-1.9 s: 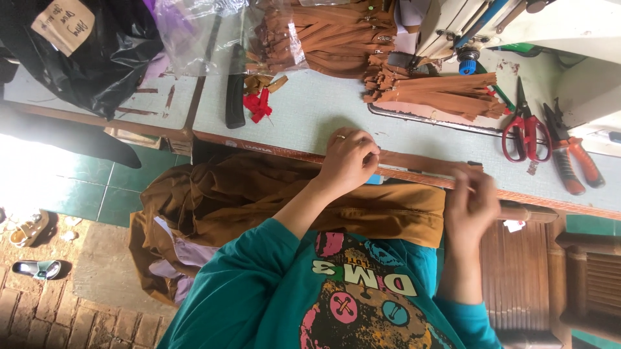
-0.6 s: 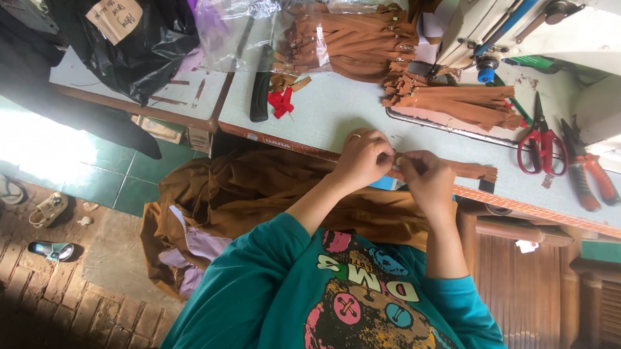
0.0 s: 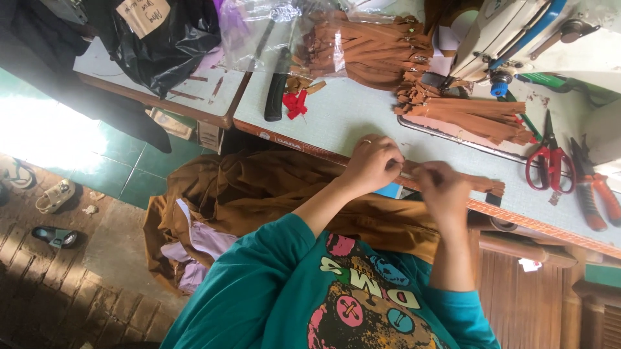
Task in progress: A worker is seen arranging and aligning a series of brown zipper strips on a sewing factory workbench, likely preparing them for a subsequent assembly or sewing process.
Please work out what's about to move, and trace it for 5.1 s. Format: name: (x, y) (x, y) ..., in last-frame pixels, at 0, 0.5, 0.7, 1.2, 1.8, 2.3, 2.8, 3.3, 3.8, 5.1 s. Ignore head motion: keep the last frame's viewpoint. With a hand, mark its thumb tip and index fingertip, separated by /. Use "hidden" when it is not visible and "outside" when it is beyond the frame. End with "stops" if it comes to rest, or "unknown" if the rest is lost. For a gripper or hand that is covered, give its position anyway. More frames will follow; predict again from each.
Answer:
brown zipper: (456, 178) (443, 176) (444, 176) (432, 175) (434, 160) (462, 122) hidden hidden hidden hidden
brown zipper: hidden hidden hidden hidden hidden hidden (380, 66) (423, 162) (450, 178) (450, 178)
small pale tailor's chalk: hidden hidden hidden (460, 180) (470, 169) (449, 142) (420, 122) (454, 173) hidden hidden
left hand: (397, 167)/(399, 164) (400, 163)/(398, 170) (399, 163)/(397, 169) (398, 161)/(394, 166) (408, 149)/(404, 136) (375, 102)/(383, 86) (381, 66)/(382, 63) (416, 162)/(415, 157) (412, 162)/(408, 142) (402, 165)/(403, 163)
right hand: (419, 171)/(419, 166) (523, 171)/(515, 165) (517, 173)/(518, 163) (458, 183)/(455, 178) (472, 168)/(468, 169) (447, 143)/(447, 142) (417, 124)/(419, 122) (451, 174)/(454, 173) (501, 191)/(503, 191) (478, 195)/(481, 197)

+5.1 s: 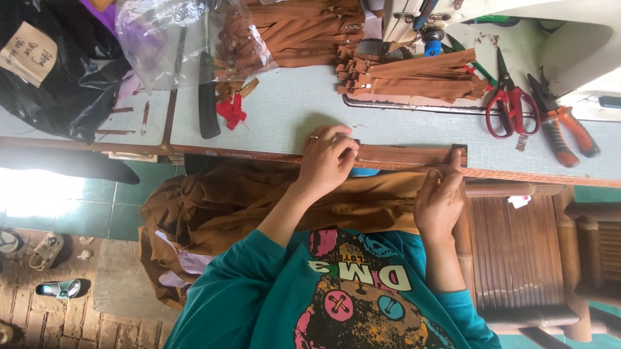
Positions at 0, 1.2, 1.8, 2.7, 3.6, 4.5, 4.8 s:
left hand: (353, 153)/(354, 150) (356, 152)/(355, 150) (393, 158)/(399, 153) (351, 152)/(353, 151) stops
right hand: (434, 167)/(438, 168) (440, 172)/(444, 173) (440, 173)/(444, 173) (422, 188)/(428, 185) (362, 144)/(360, 145) (360, 154)/(360, 152) (354, 161)/(355, 157)

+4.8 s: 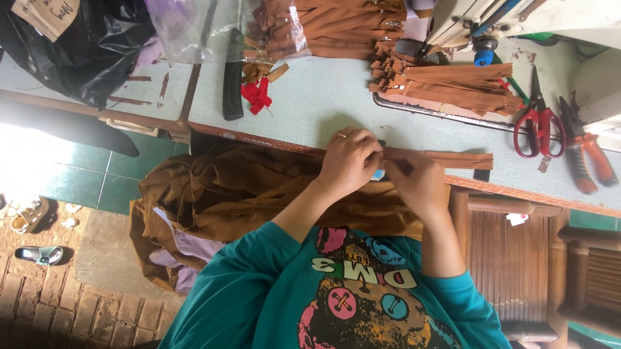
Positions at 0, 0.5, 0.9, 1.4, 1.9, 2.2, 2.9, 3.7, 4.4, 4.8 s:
brown zipper: (435, 159) (419, 159) (422, 167) (427, 137) (441, 100) hidden hidden hidden hidden hidden
brown zipper: hidden hidden hidden hidden hidden hidden (332, 27) (377, 90) (423, 154) (421, 156)
small pale tailor's chalk: hidden (454, 156) (470, 163) (470, 143) (470, 121) (463, 120) (459, 120) (453, 137) (473, 163) (474, 163)
left hand: (378, 153)/(379, 152) (374, 156)/(377, 153) (373, 158)/(372, 151) (387, 122)/(387, 118) (354, 60)/(362, 41) (353, 34)/(358, 12) (370, 37)/(372, 40) (395, 94)/(401, 91) (392, 145)/(384, 151) (383, 147)/(370, 149)
right hand: (384, 162)/(386, 158) (460, 158)/(459, 155) (479, 164)/(478, 161) (481, 142)/(479, 143) (474, 123)/(476, 125) (468, 124)/(469, 123) (465, 121)/(467, 124) (451, 138)/(454, 136) (475, 166)/(478, 165) (471, 164)/(474, 161)

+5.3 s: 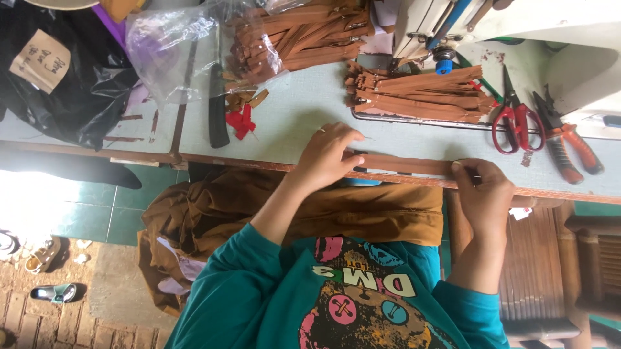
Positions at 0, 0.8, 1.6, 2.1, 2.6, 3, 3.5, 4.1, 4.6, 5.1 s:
brown zipper: (404, 165) (416, 162) (407, 161) (407, 162) (406, 163) (408, 164) stops
left hand: (359, 158)/(359, 142) (372, 160)/(374, 158) (444, 191)/(462, 172) (442, 186)/(458, 169) (449, 168)/(454, 164) (454, 177)/(469, 169) (450, 179)/(465, 169) (368, 156)/(370, 152) (363, 159)/(365, 156) (364, 160)/(364, 158)
right hand: (458, 166)/(460, 165) (448, 182)/(450, 188) (461, 187)/(465, 193) (461, 188)/(464, 195) (462, 192)/(464, 196) (460, 189)/(463, 197) (458, 184)/(463, 189) (453, 187)/(457, 189) stops

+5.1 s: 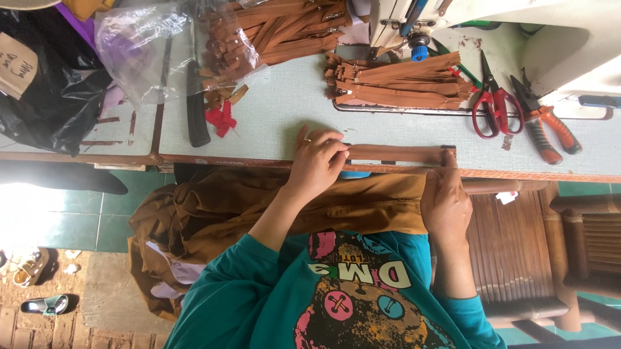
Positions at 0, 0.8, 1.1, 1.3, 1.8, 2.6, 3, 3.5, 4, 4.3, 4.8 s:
brown zipper: (392, 153) (387, 155) (413, 157) (409, 156) (411, 156) (382, 154) (383, 157) (387, 146) (393, 83) (397, 89) hidden
small pale tailor's chalk: hidden hidden hidden hidden (353, 151) (395, 147) (420, 154) (413, 147) (416, 95) (417, 118) (411, 118)
left hand: (346, 154)/(345, 152) (343, 152)/(345, 152) (343, 153)/(343, 151) (342, 153)/(342, 151) (342, 152)/(343, 151) (341, 153)/(344, 150) (341, 152)/(339, 150) (347, 132)/(348, 127) (334, 59)/(328, 48) (303, 59)/(305, 41) (289, 38)/(287, 37)
right hand: (432, 177)/(438, 176) (388, 158)/(394, 157) (358, 144)/(358, 141) (355, 146)/(354, 144) (359, 149)/(359, 147) (400, 147)/(400, 143) (426, 153)/(424, 153) (415, 146)/(412, 144) (421, 92)/(424, 94) (423, 118)/(423, 116) (417, 119)/(417, 120)

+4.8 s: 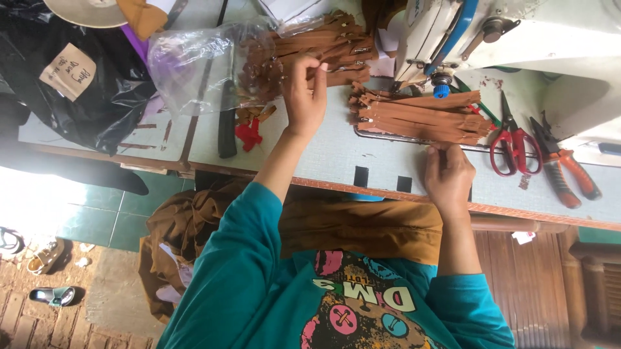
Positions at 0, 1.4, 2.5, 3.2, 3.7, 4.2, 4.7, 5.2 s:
brown zipper: (328, 66) (412, 177) (414, 182) (410, 181) (409, 181) (407, 183) (426, 184) (426, 183)
small pale tailor's chalk: (430, 148) (458, 186) hidden hidden hidden hidden hidden hidden
left hand: (322, 67)/(319, 66) (357, 171)/(354, 175) (373, 185)/(379, 178) (367, 179)/(368, 176) (362, 178)/(366, 176) stops
right hand: (436, 150)/(436, 151) (466, 187)/(461, 188) (436, 204)/(436, 206) (436, 209)/(437, 210) (439, 212)/(440, 212) (449, 189)/(454, 187) (373, 168)/(373, 167) (375, 168)/(376, 164)

